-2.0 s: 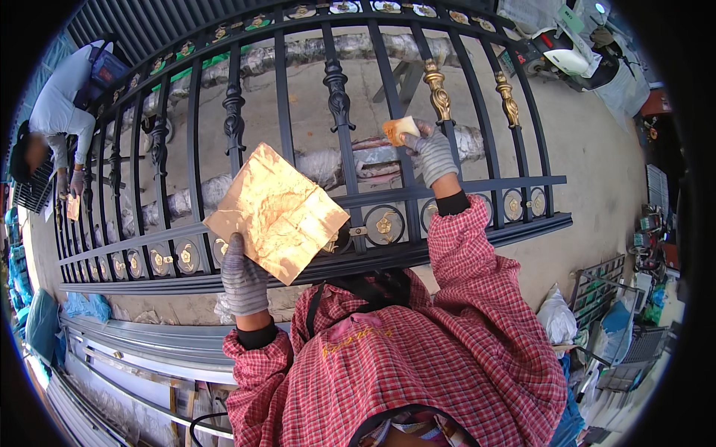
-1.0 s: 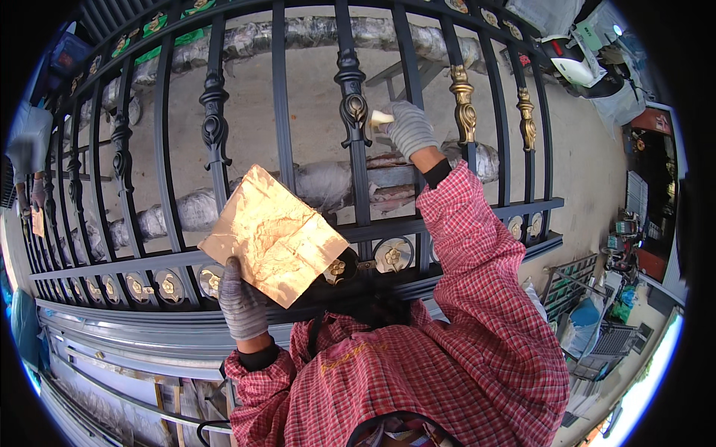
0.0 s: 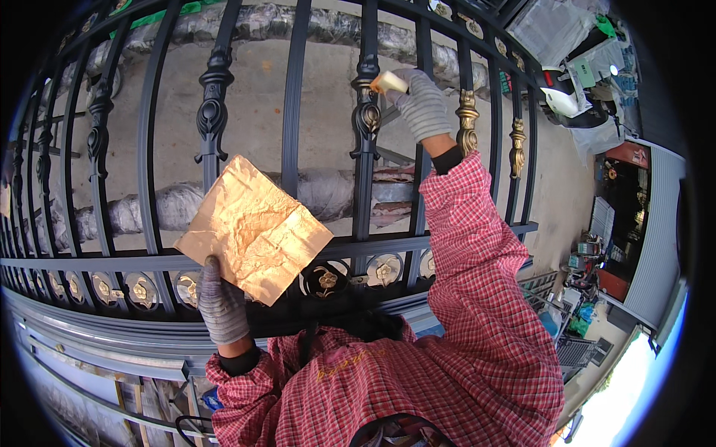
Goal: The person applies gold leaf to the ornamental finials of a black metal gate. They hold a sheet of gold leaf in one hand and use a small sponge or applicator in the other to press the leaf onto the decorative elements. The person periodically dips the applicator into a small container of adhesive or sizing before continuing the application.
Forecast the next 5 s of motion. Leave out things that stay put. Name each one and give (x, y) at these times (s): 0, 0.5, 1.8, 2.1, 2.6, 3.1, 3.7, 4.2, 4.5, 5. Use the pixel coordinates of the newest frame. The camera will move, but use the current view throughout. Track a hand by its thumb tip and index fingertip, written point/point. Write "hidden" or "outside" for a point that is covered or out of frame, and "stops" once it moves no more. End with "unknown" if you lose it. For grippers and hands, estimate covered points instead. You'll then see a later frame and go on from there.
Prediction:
gold-coated square sheet: (254, 230) (267, 237) (327, 274) (409, 314) (504, 323) (529, 327) (556, 288) (566, 253) (571, 234) (574, 185)
sponge with gold-stained end: (388, 83) (370, 95) (388, 318) (425, 337) (494, 344) (518, 343) (550, 301) (561, 266) (570, 251) (565, 192)
pale yellow sponge: hidden hidden hidden hidden (430, 328) (513, 309) (536, 283) (554, 276) (560, 260) (569, 214)
left hand: (210, 261)/(217, 238) (224, 267)/(226, 240) (290, 312)/(283, 272) (340, 337)/(350, 313) (437, 325)/(427, 320) (518, 306)/(518, 299) (544, 275)/(543, 270) (563, 266)/(556, 263) (568, 248)/(561, 245) (576, 203)/(565, 195)
right hand: (391, 92)/(397, 76) (373, 103)/(383, 87) (400, 331)/(382, 300) (436, 348)/(427, 325) (497, 355)/(495, 335) (519, 350)/(518, 339) (551, 308)/(548, 299) (564, 271)/(560, 262) (572, 257)/(569, 248) (568, 196)/(563, 191)

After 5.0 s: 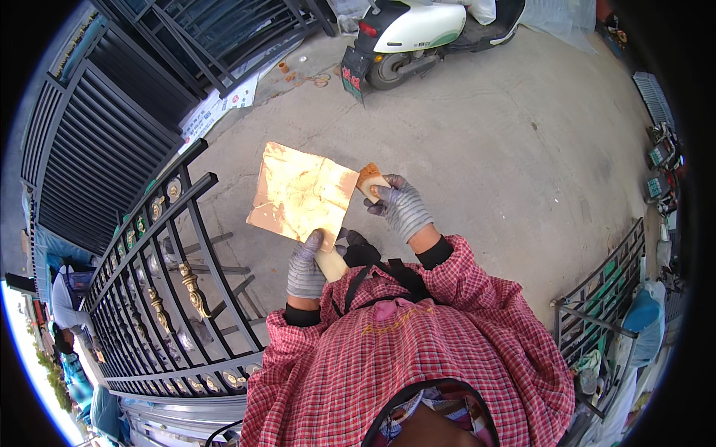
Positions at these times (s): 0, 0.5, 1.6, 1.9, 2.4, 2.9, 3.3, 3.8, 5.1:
gold-coated square sheet: (303, 196) (236, 111) (208, 62) (239, 75) (254, 80) (257, 80) (257, 81) (263, 80) (276, 72)
pale yellow sponge: (331, 264) (267, 149) (216, 68) (245, 82) (261, 89) (264, 88) (264, 89) (267, 89) (282, 84)
thin stirring stick: hidden hidden (283, 50) (283, 50) (295, 59) (291, 58) hidden hidden (288, 55)
left hand: (315, 236)/(324, 219) (246, 125)/(257, 127) (209, 62)/(216, 68) (239, 76)/(243, 81) (255, 83)/(259, 87) (259, 82)/(262, 87) (259, 83)/(262, 88) (263, 83)/(266, 88) (278, 77)/(281, 79)
right hand: (375, 188)/(379, 178) (257, 113)/(259, 122) (268, 41)/(267, 41) (299, 56)/(305, 51) (298, 62)/(300, 60) (294, 59)/(295, 60) (291, 61)/(294, 61) (290, 61)/(292, 61) (300, 51)/(300, 53)

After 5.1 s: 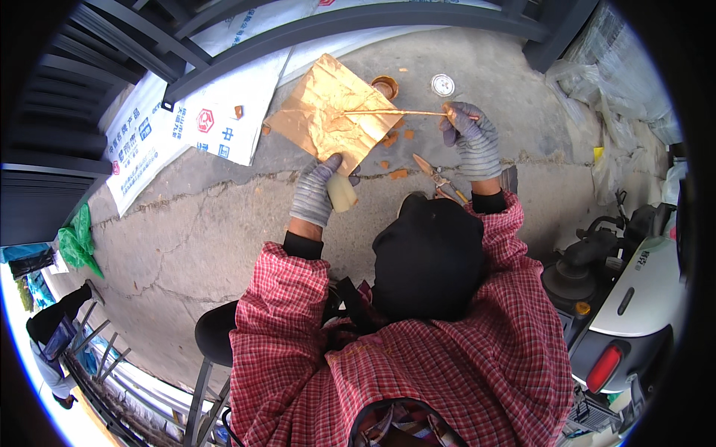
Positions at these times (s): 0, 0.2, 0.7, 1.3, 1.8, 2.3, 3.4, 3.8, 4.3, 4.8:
gold-coated square sheet: (333, 114) (330, 116) (321, 116) (274, 105) (270, 99) (286, 129) (339, 101) (344, 100) (342, 102) (336, 105)
pale yellow sponge: (341, 192) (339, 194) (336, 193) (327, 171) (322, 169) (319, 205) (359, 189) (362, 187) (358, 187) (355, 186)
thin stirring stick: (409, 113) (407, 112) (401, 107) (347, 125) (343, 178) (335, 217) hidden hidden hidden hidden
small jar of gold paint: (384, 87) (384, 87) (384, 87) (384, 87) (384, 87) (378, 89) (355, 80) (355, 81) (365, 61) (373, 57)
left hand: (336, 156)/(341, 149) (334, 157)/(339, 151) (327, 157)/(333, 154) (298, 140)/(307, 131) (294, 135)/(299, 128) (300, 169)/(302, 161) (348, 145)/(356, 141) (351, 143)/(358, 141) (349, 145)/(355, 140) (343, 147)/(349, 141)
right hand: (452, 109)/(444, 107) (453, 107)/(444, 105) (455, 106)/(447, 104) (370, 137)/(362, 128) (372, 170)/(370, 138) (371, 103)/(384, 77) (390, 62)/(363, 43) (392, 59)/(364, 35) (377, 80)/(376, 27) (373, 86)/(389, 28)

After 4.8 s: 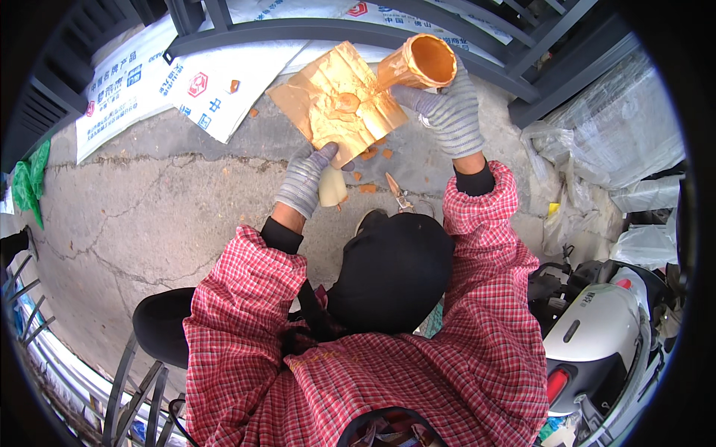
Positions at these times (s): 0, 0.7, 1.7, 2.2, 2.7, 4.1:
gold-coated square sheet: (338, 104) (276, 96) (276, 82) (297, 73) (333, 69) (232, 89)
pale yellow sponge: (332, 186) (292, 182) (291, 163) (315, 151) (345, 152) (258, 176)
thin stirring stick: hidden (311, 197) (313, 179) (339, 166) (374, 145) (429, 95)
small jar of gold paint: (418, 64) (384, 98) (397, 99) stops
left hand: (333, 145)/(337, 142) (281, 138)/(287, 132) (283, 120)/(285, 114) (305, 108)/(304, 103) (336, 105)/(342, 103) (241, 133)/(249, 129)
right hand: (390, 93)/(420, 50) (371, 109)/(391, 90) (386, 114)/(406, 103) (327, 167)/(325, 139) (348, 152)/(345, 139) (483, 219)/(482, 207)

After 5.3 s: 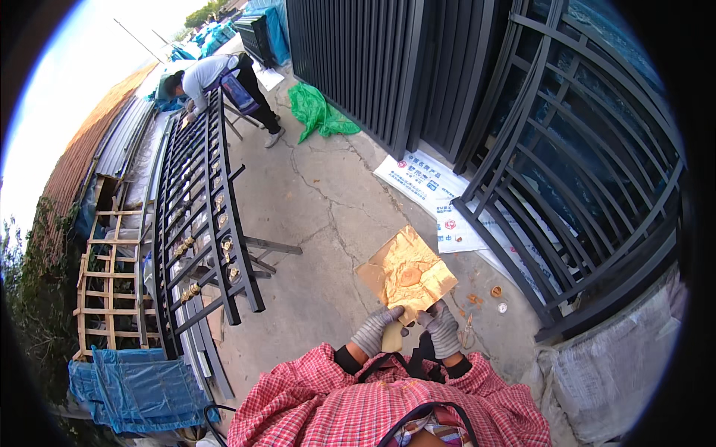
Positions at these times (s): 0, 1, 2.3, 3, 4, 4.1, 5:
gold-coated square sheet: (407, 274) (232, 363) (182, 431) (148, 389) (132, 304) (133, 293) (145, 240)
sponge with gold-stained end: hidden hidden (164, 384) (146, 361) (132, 292) (135, 284) (141, 241)
pale yellow sponge: (392, 337) (267, 398) (201, 440) (159, 406) (132, 325) (132, 315) (140, 254)
left hand: (397, 308)/(407, 311) (245, 383)/(258, 377) (188, 437)/(192, 434) (151, 400)/(156, 396) (128, 316)/(135, 311) (129, 305)/(135, 302) (141, 244)/(146, 242)
right hand: (418, 312)/(421, 295) (253, 367)/(259, 364) (162, 383)/(168, 384) (143, 359)/(145, 356) (128, 291)/(136, 292) (132, 284)/(139, 286) (140, 243)/(142, 238)

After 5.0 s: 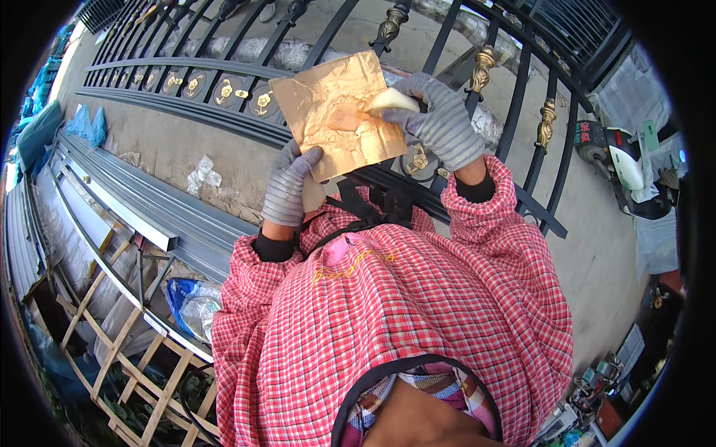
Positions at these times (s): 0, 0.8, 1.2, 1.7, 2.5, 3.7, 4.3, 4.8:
gold-coated square sheet: (339, 115) (293, 56) (277, 35) (283, 31) (267, 34) (257, 37) (267, 33) (274, 32)
sponge with gold-stained end: (387, 104) (413, 67) (417, 53) (402, 50) (397, 50) (387, 43) (391, 29) (411, 39)
pale yellow sponge: (312, 194) (251, 116) (243, 97) (250, 82) (240, 82) (234, 82) (240, 78) (246, 76)
left hand: (316, 145)/(320, 130) (262, 80)/(271, 77) (246, 60)/(257, 61) (254, 49)/(262, 51) (241, 51)/(250, 54) (234, 53)/(241, 57) (243, 50)/(249, 54) (247, 46)/(254, 50)
right hand: (385, 113)/(393, 89) (403, 68)/(425, 62) (409, 56)/(423, 52) (399, 54)/(405, 50) (395, 55)/(400, 47) (398, 38)/(400, 37) (401, 27)/(403, 24) (408, 42)/(415, 41)

